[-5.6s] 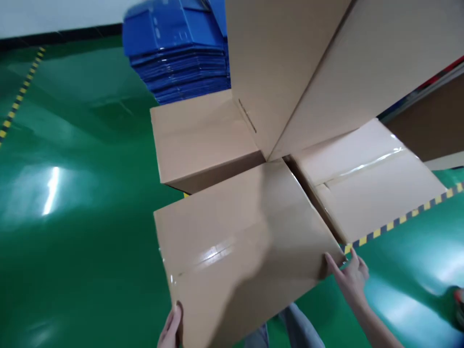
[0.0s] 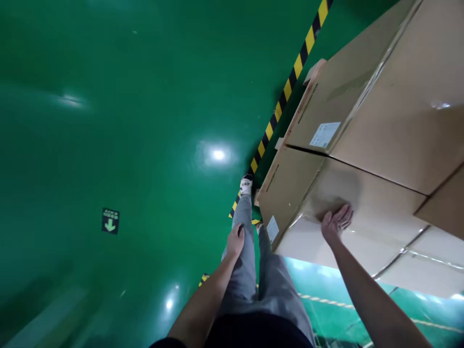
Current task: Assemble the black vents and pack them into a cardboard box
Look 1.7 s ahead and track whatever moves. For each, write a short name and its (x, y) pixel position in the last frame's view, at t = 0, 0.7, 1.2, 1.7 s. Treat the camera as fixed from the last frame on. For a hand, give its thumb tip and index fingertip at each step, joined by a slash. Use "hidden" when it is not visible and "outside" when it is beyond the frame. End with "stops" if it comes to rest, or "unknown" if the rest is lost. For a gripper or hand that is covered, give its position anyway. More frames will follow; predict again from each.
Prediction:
left hand: (241, 233)/(242, 228) (235, 244)/(235, 236) (273, 242)/(271, 240) outside
right hand: (328, 216)/(347, 209) (303, 267)/(311, 254) unknown

